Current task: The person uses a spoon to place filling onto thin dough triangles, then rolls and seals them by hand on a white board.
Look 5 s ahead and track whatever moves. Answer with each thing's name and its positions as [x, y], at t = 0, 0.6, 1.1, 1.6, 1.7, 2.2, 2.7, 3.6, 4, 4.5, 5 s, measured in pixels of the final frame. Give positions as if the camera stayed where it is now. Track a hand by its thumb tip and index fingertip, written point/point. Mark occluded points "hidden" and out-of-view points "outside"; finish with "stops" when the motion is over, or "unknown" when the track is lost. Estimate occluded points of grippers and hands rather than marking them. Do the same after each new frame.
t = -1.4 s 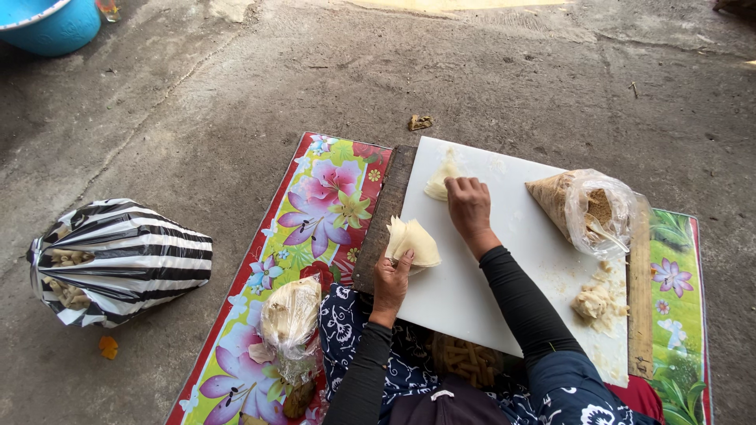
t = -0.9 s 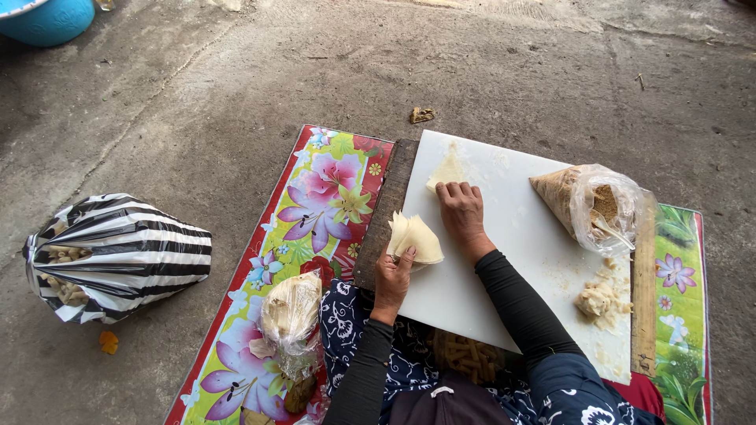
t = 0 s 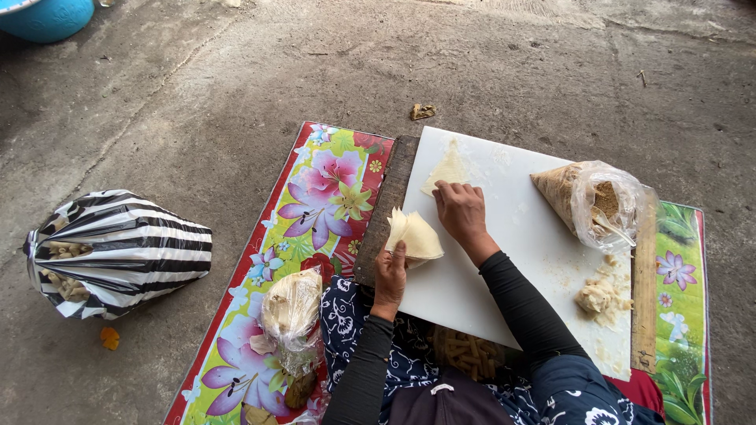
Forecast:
left hand: [402, 240]/[411, 234] [384, 243]/[408, 236] [410, 244]/[413, 240] stops
right hand: [436, 192]/[439, 185] [418, 248]/[418, 238] [420, 253]/[422, 236] [428, 242]/[424, 236] [429, 242]/[425, 236] [426, 245]/[424, 245] [430, 246]/[428, 236] [443, 188]/[442, 187] [442, 197]/[436, 190] [435, 202]/[436, 188] [423, 248]/[425, 231]

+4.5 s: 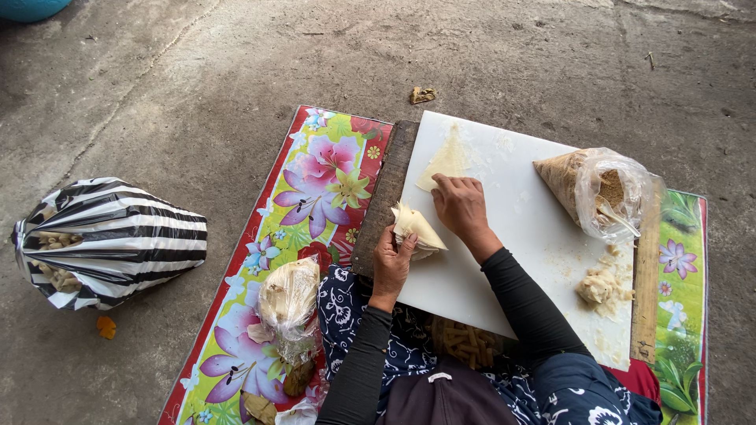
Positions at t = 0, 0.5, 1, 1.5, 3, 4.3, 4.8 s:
thin dough triangle: hidden hidden hidden [441, 222] [444, 169] [443, 178] [443, 178]
right hand: [435, 191]/[436, 177] [423, 238]/[425, 221] [423, 245]/[424, 226] [452, 211]/[447, 211] [437, 195]/[432, 188] [436, 235]/[431, 230] [459, 211]/[454, 206]

